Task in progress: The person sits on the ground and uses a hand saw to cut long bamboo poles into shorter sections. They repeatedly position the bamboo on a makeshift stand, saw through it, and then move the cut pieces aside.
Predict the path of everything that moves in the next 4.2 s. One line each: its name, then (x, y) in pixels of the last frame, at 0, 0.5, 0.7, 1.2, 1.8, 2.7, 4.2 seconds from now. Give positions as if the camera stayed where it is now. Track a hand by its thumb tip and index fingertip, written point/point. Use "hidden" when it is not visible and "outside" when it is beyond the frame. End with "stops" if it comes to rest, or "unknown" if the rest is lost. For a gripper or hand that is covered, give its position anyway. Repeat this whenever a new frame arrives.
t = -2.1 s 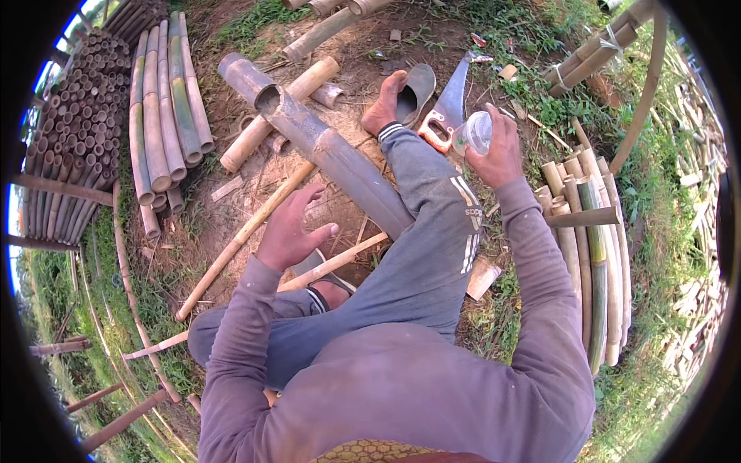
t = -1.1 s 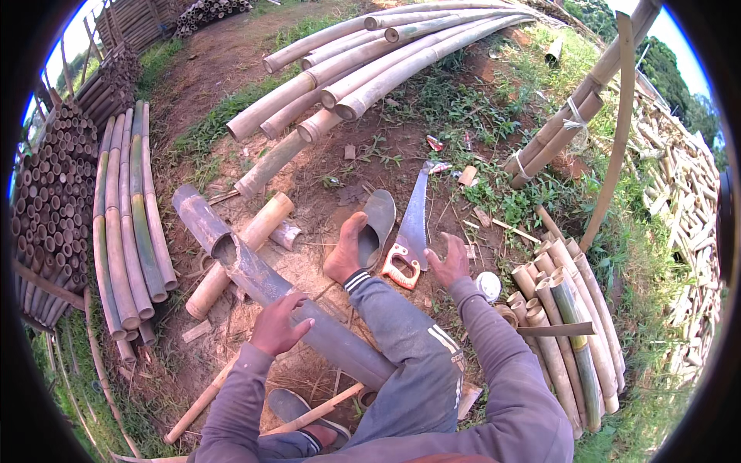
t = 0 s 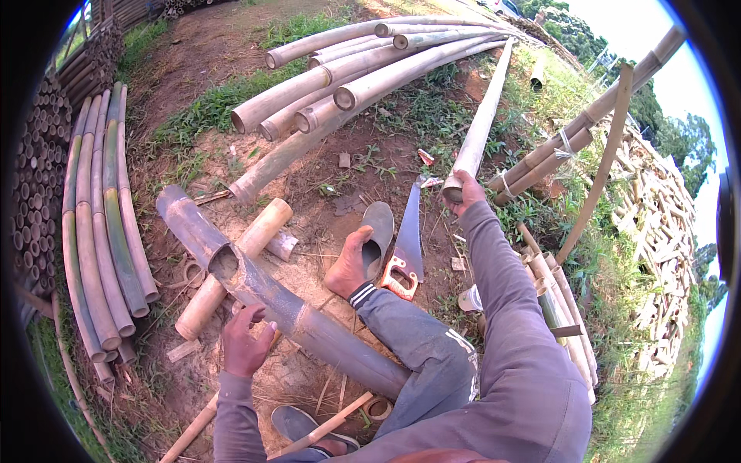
long pale bamboo pole: (485, 113) (493, 204) (492, 203) (420, 210) (444, 235) (270, 237) (171, 395)
thin split bamboo measuring strip: (318, 433) (318, 433) (318, 433) (318, 433) (318, 433) (318, 433) outside
left hand: (274, 329)/(263, 308) (402, 319)/(383, 292) (353, 344)/(337, 297) (205, 361)/(184, 310) (277, 409)/(255, 374) (121, 452)/(98, 429) (132, 423)/(146, 432)
right hand: (455, 169)/(454, 174) (358, 355)/(343, 342) (306, 395)/(296, 356) (394, 388)/(389, 370) (385, 369)/(383, 354) (235, 318)/(227, 313) (347, 406)/(334, 389)

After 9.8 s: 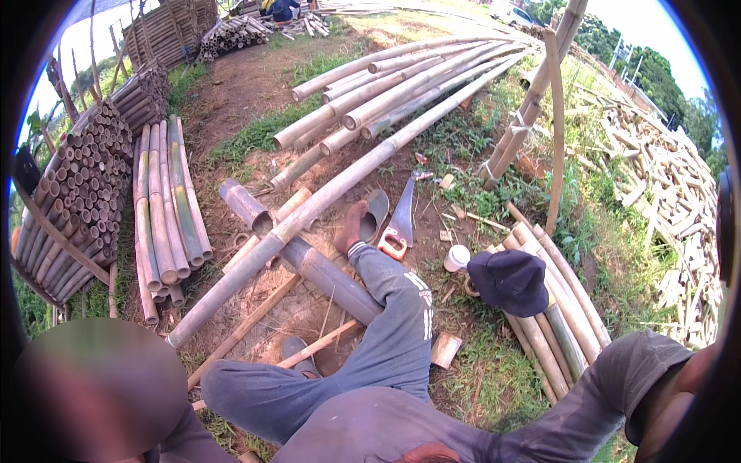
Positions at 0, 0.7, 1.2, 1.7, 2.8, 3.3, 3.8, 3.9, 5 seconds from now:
thin split bamboo measuring strip: (299, 355) (299, 355) (299, 355) hidden (201, 392) (190, 388) (192, 368) (193, 366) (199, 312)
right hand: (532, 381)/(559, 293) (436, 190)/(454, 151) (323, 278)/(320, 222) (342, 349)/(334, 335) (319, 320)/(301, 310) (302, 297)/(284, 288) (316, 270)/(304, 259) (318, 266)/(306, 255) (297, 232)/(286, 223)

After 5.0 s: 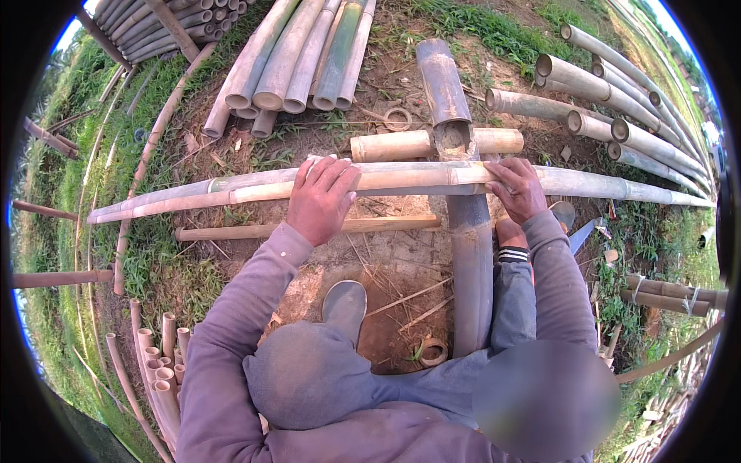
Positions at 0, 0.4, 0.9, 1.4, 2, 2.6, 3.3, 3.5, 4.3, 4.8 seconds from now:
long pale bamboo pole: (405, 185) (405, 185) (490, 181) (461, 173) (456, 170) (457, 171) (457, 172) (450, 171) (461, 169) (461, 168)
thin split bamboo measuring strip: (278, 190) (342, 179) (399, 171) (335, 170) (326, 167) (331, 167) (337, 166) (330, 169) (336, 242) (301, 250)
hand saw with orange handle: (580, 237) (580, 237) (557, 255) (588, 276) (511, 288) (495, 281) (500, 288) (497, 286) (543, 270) (535, 254)
left hand: (354, 198)/(357, 170) (397, 187)/(408, 167) (390, 181)/(401, 163) (393, 173)/(401, 152) (394, 185)/(401, 147) unknown
right hand: (490, 187)/(488, 164) (495, 186)/(502, 163) (518, 272)/(534, 265) (574, 307)/(577, 307) (503, 372)/(511, 363) (497, 365)/(500, 359) (495, 367)/(498, 360) (495, 371)/(497, 364) (530, 345)/(532, 339) (536, 340)/(545, 321)

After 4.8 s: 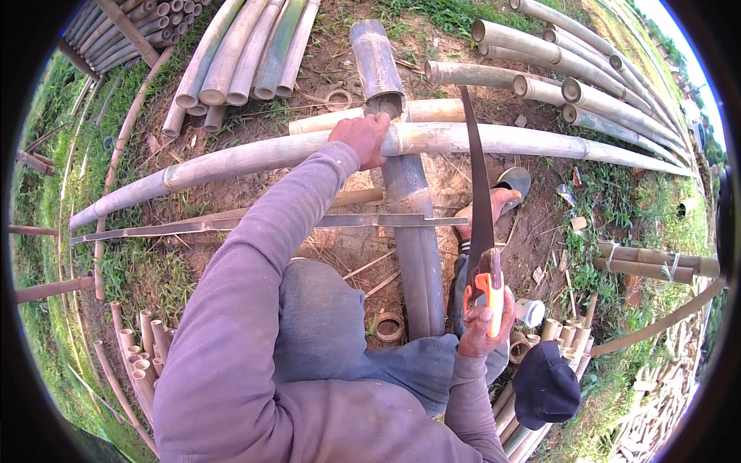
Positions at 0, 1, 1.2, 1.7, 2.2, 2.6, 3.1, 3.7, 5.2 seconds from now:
long pale bamboo pole: (396, 139) (397, 140) (396, 139) (394, 138) (395, 138) (400, 137) (400, 137) (396, 137) (372, 137)
hand saw with orange handle: (482, 220) (445, 192) (444, 202) (447, 225) (443, 206) (440, 132) (441, 130) (438, 130) (447, 170)
left hand: (381, 159)/(377, 125) (383, 159)/(378, 127) (380, 158)/(378, 126) (380, 159)/(376, 125) (380, 157)/(376, 125) (382, 157)/(378, 126) (384, 159)/(380, 128) (382, 157)/(379, 125) (347, 157)/(341, 129)
right hand: (486, 308)/(498, 288) (458, 268)/(473, 249) (457, 275)/(470, 255) (459, 306)/(472, 285) (452, 284)/(467, 264) (451, 202)/(465, 186) (456, 203)/(467, 188) (450, 199)/(462, 183) (471, 247)/(472, 243)

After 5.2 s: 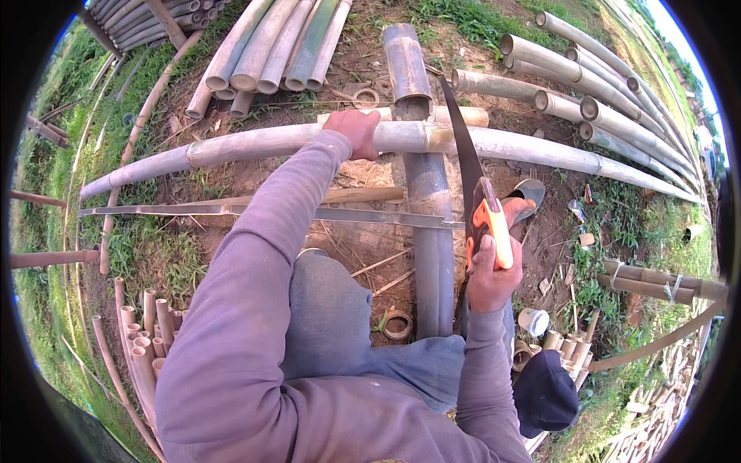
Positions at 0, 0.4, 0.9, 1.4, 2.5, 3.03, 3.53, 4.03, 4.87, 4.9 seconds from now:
hand saw with orange handle: (471, 174) (467, 129) (468, 173) (474, 227) (471, 232) (469, 238) (462, 205) (458, 157) (462, 191) (461, 165)
right hand: (489, 248)/(490, 245) (483, 188)/(484, 193) (485, 237)/(486, 240) (486, 293)/(490, 289) (476, 308)/(479, 307) (468, 324)/(475, 318) (464, 278)/(470, 278) (466, 214)/(471, 213) (472, 255)/(477, 256) (472, 220)/(477, 222)

